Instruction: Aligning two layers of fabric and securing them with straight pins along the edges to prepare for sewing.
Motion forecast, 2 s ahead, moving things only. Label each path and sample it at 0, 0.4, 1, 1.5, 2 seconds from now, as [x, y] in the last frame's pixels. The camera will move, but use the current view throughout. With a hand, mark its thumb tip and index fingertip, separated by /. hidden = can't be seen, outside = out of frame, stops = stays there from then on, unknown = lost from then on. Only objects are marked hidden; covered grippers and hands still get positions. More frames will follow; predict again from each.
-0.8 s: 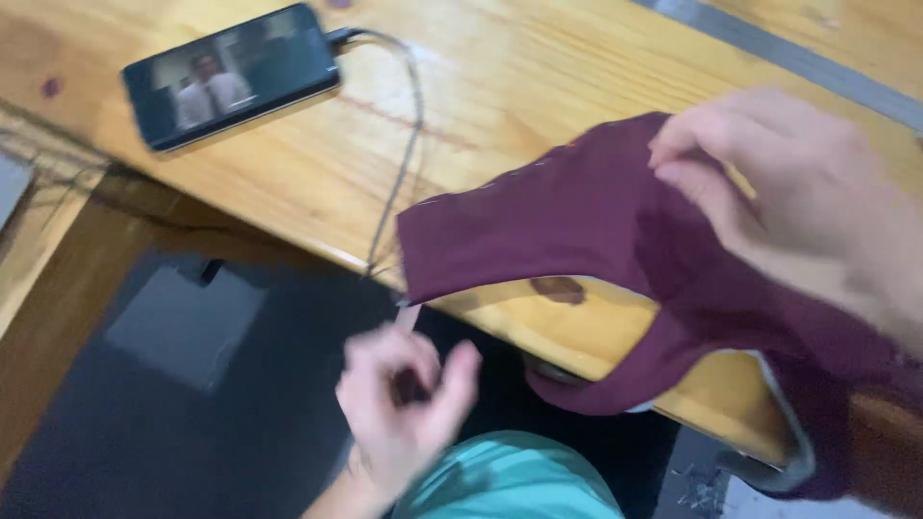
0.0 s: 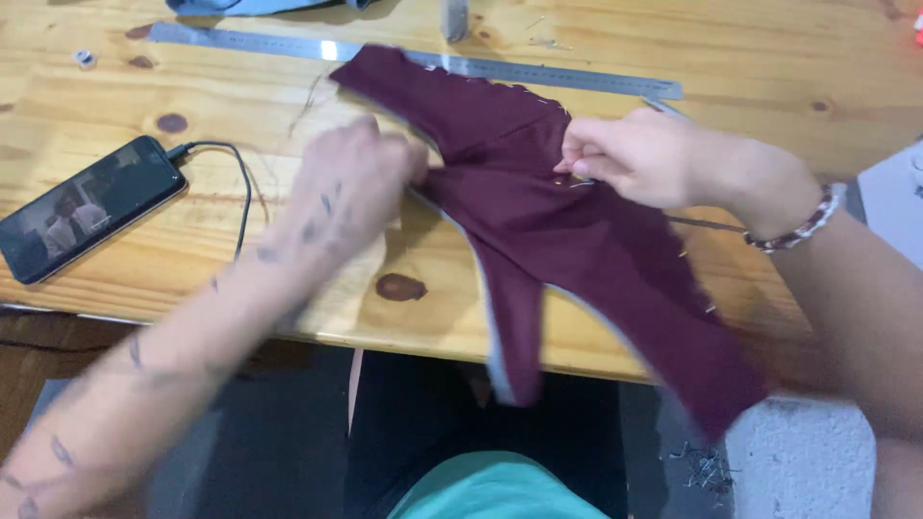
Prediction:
maroon pinned fabric garment: [541, 209] [518, 226] [496, 218] [533, 203] [417, 204]
left hand: [395, 206]/[412, 180] [414, 136]/[444, 153] [510, 91]/[529, 103] [302, 298]/[288, 319] [286, 341]/[277, 329]
right hand: [582, 163]/[577, 166] [562, 233]/[561, 240] [528, 224]/[533, 231] [587, 172]/[592, 174] [294, 290]/[294, 293]

